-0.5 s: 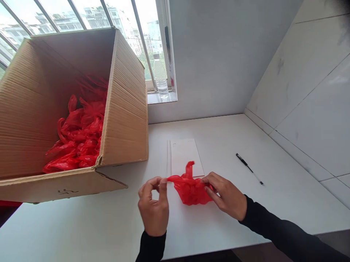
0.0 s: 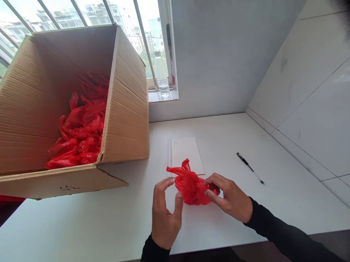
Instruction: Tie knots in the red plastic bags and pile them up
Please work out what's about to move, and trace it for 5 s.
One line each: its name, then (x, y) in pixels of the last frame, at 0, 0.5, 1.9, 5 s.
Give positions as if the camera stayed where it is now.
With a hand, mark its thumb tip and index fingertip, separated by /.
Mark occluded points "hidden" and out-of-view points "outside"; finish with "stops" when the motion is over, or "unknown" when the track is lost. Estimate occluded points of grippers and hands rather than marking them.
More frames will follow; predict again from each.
red plastic bag: (192, 187) (199, 189) (188, 194) (166, 215)
left hand: (177, 190)/(173, 180) (184, 189)/(187, 185) (164, 191)/(159, 187) (173, 212)/(192, 206)
right hand: (208, 190)/(206, 192) (215, 187)/(213, 190) (218, 191)/(211, 181) unknown

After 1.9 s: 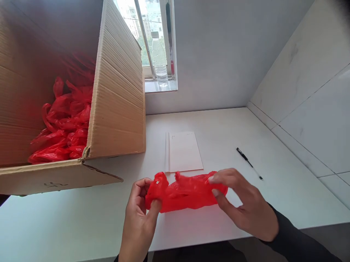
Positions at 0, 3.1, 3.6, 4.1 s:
red plastic bag: (186, 193) (162, 217) (172, 218) (181, 220)
left hand: (160, 190)/(155, 184) (171, 216)/(191, 206) unknown

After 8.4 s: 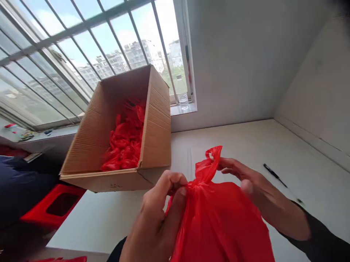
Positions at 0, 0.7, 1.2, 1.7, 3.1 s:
red plastic bag: (219, 218) (229, 206) (226, 207) (227, 211) (120, 123)
left hand: (181, 187)/(184, 190) (206, 226)/(218, 210) (194, 209)/(197, 228) (215, 218)/(214, 199) (116, 115)/(112, 114)

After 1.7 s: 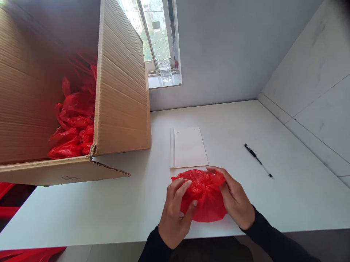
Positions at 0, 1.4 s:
red plastic bag: (203, 194) (48, 89)
left hand: (191, 202)/(192, 185) (31, 72)/(25, 71)

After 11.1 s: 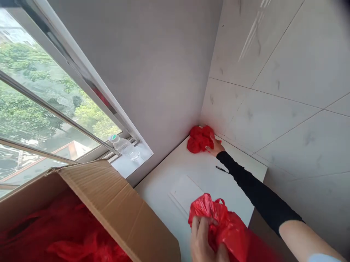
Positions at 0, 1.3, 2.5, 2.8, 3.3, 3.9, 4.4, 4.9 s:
bunch of red plastic bags: (200, 139) (210, 147) stops
red plastic bag: hidden hidden (206, 162) (224, 209) outside outside outside outside
left hand: (211, 233)/(215, 217) outside outside outside outside outside outside outside
right hand: (208, 146)/(210, 142) (247, 206)/(247, 202) (206, 166)/(205, 162) (230, 207)/(229, 202) outside outside outside outside/(262, 253)

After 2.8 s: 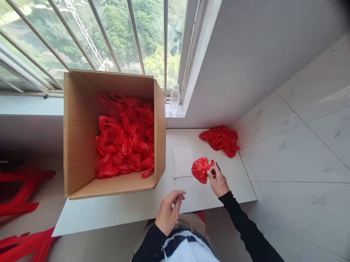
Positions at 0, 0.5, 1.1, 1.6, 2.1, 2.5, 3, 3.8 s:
red plastic bag: (202, 170) (190, 210) (185, 203) (181, 205) (190, 204) (188, 206) (194, 196) (193, 186)
left hand: (181, 196)/(187, 192) (180, 210)/(188, 201) (181, 208)/(180, 192) (172, 209)/(174, 208) (175, 219)/(170, 207) (165, 211)/(169, 207) (173, 195)/(178, 189) (176, 184)/(175, 187)
right hand: (207, 170)/(208, 170) (208, 202)/(207, 200) (190, 202)/(189, 194) (194, 198)/(192, 194) (205, 200)/(207, 193) (204, 196)/(206, 190) (215, 192)/(212, 190) (217, 189)/(215, 178)

